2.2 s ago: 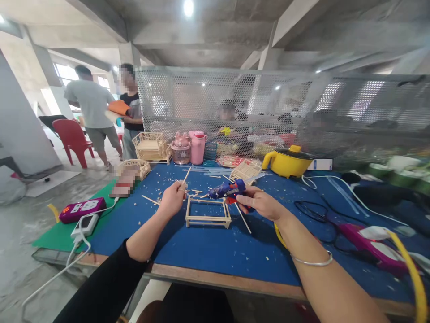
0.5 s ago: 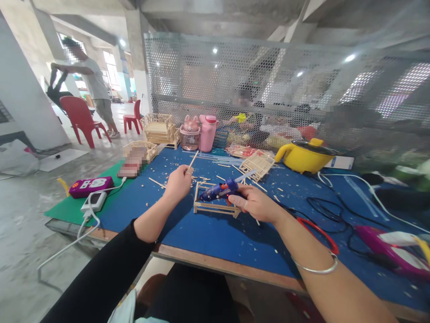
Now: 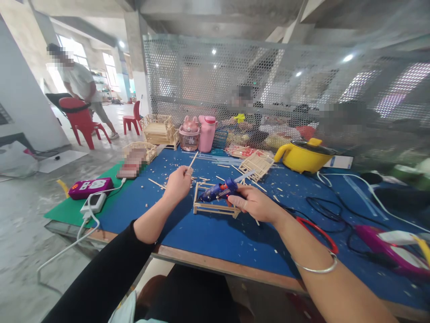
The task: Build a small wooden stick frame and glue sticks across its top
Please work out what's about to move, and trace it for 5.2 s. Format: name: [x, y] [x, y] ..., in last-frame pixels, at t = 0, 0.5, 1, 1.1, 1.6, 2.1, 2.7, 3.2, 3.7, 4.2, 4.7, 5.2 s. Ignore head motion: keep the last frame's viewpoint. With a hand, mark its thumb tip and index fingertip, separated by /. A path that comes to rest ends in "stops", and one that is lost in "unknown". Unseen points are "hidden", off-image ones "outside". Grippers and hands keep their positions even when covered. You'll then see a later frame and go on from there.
blue hot glue gun: [223, 190] [243, 190] [264, 190] [264, 189] [266, 189] [267, 189] [268, 188] [274, 157] [265, 165] stops
thin wooden stick: [191, 162] [195, 164] [198, 164] [197, 164] [199, 165] [199, 165] [199, 165] [209, 168] [224, 190] [218, 199] [216, 203] [218, 205]
left hand: [191, 169]/[193, 177] [194, 170]/[195, 176] [196, 172]/[197, 173] [196, 172]/[198, 174] [198, 172]/[198, 176] [197, 173]/[198, 175] [198, 173]/[198, 175] [201, 175]/[204, 168] [208, 186]/[214, 176] [188, 199]/[177, 174] [190, 205]/[182, 179] [194, 204]/[193, 181]

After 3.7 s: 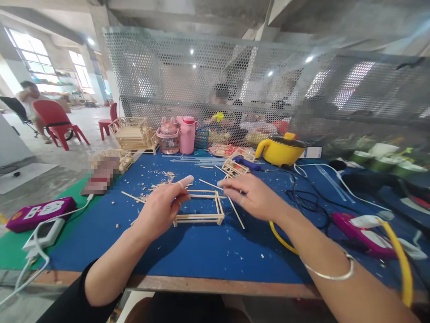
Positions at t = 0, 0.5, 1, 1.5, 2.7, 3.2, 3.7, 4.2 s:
thin wooden stick: [204, 196] [198, 207] [197, 212] [199, 215] [200, 213] [199, 217] [201, 215] [200, 210]
left hand: [186, 195]/[192, 182] [163, 213]/[149, 185] [168, 219]/[156, 190] [172, 217]/[169, 191] [174, 217]/[171, 195] [179, 220]/[163, 199] [176, 217]/[164, 197] [178, 217]/[163, 199]
right hand: [227, 186]/[219, 183] [222, 208]/[224, 215] [220, 209]/[221, 216] [229, 203]/[220, 206] [201, 214]/[191, 215] [203, 212]/[187, 213] [203, 210]/[188, 209] [205, 207]/[194, 216]

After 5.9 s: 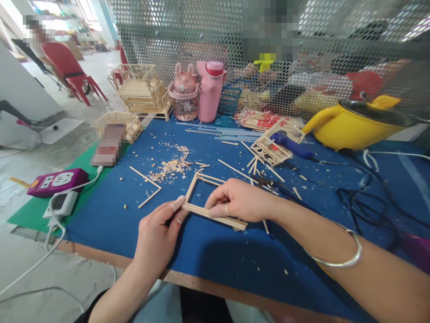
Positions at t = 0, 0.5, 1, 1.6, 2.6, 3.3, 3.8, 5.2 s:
rectangular wooden stick frame: [215, 202] [215, 202] [219, 203] [218, 202] [220, 208] [220, 210] [218, 207] [217, 219]
thin wooden stick: [214, 215] [214, 215] [217, 220] [216, 219] [220, 225] [220, 228] [217, 223] hidden
left hand: [185, 209]/[186, 198] [185, 209]/[185, 198] [187, 219]/[184, 206] [186, 215]/[183, 203] [189, 226]/[187, 220] [190, 227]/[188, 218] [181, 209]/[180, 195] [187, 235]/[179, 204]
right hand: [210, 215]/[205, 215] [216, 203]/[207, 205] [259, 253]/[256, 223] [255, 249]/[250, 221] [256, 238]/[268, 210] [267, 220]/[263, 208] [251, 227]/[254, 211] [245, 246]/[254, 223]

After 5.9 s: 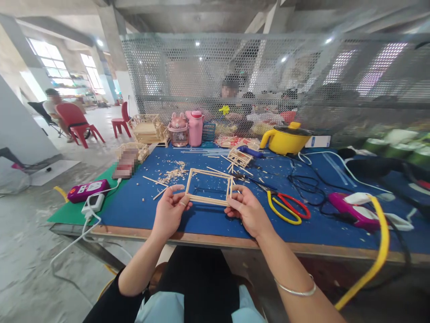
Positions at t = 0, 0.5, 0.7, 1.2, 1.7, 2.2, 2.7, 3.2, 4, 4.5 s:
left hand: [192, 194]/[183, 188] [192, 195]/[185, 189] [193, 193]/[185, 188] [194, 194]/[184, 187] [194, 193]/[185, 187] [195, 193]/[185, 187] [186, 188]/[181, 183] unknown
right hand: [226, 197]/[231, 189] [223, 201]/[229, 189] [224, 200]/[230, 188] [223, 201]/[230, 189] [225, 196]/[230, 189] [229, 193]/[232, 188] [227, 195]/[232, 188] [230, 191]/[233, 189] [228, 196]/[229, 195] [224, 183]/[220, 184]

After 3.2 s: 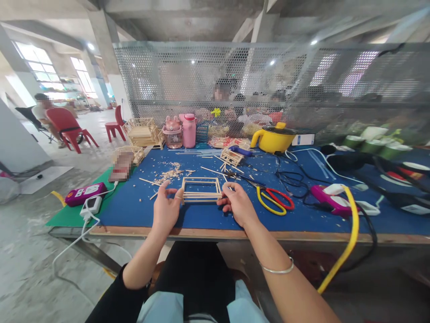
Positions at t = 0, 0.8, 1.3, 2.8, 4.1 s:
right hand: [221, 187]/[224, 185] [220, 191]/[221, 191] [215, 180]/[212, 181] [213, 177]/[206, 172] [202, 173]/[198, 174]

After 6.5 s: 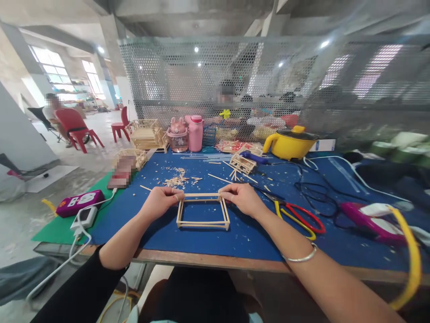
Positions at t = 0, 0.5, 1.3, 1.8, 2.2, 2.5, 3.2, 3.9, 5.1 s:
blue hot glue gun: [256, 159] [256, 159] [254, 160] [250, 157] [269, 143] [260, 181] [253, 187] [264, 175] [247, 157]
left hand: [186, 196]/[184, 197] [187, 196]/[184, 196] [191, 186]/[190, 181] [209, 196]/[210, 198] [211, 195]/[213, 195] stops
right hand: [220, 194]/[218, 195] [218, 193]/[218, 194] [251, 163]/[246, 160] [245, 162]/[246, 155] [261, 147]/[257, 151] [260, 186]/[256, 183] [254, 193]/[248, 189] [264, 181]/[261, 179] [246, 160]/[245, 151]

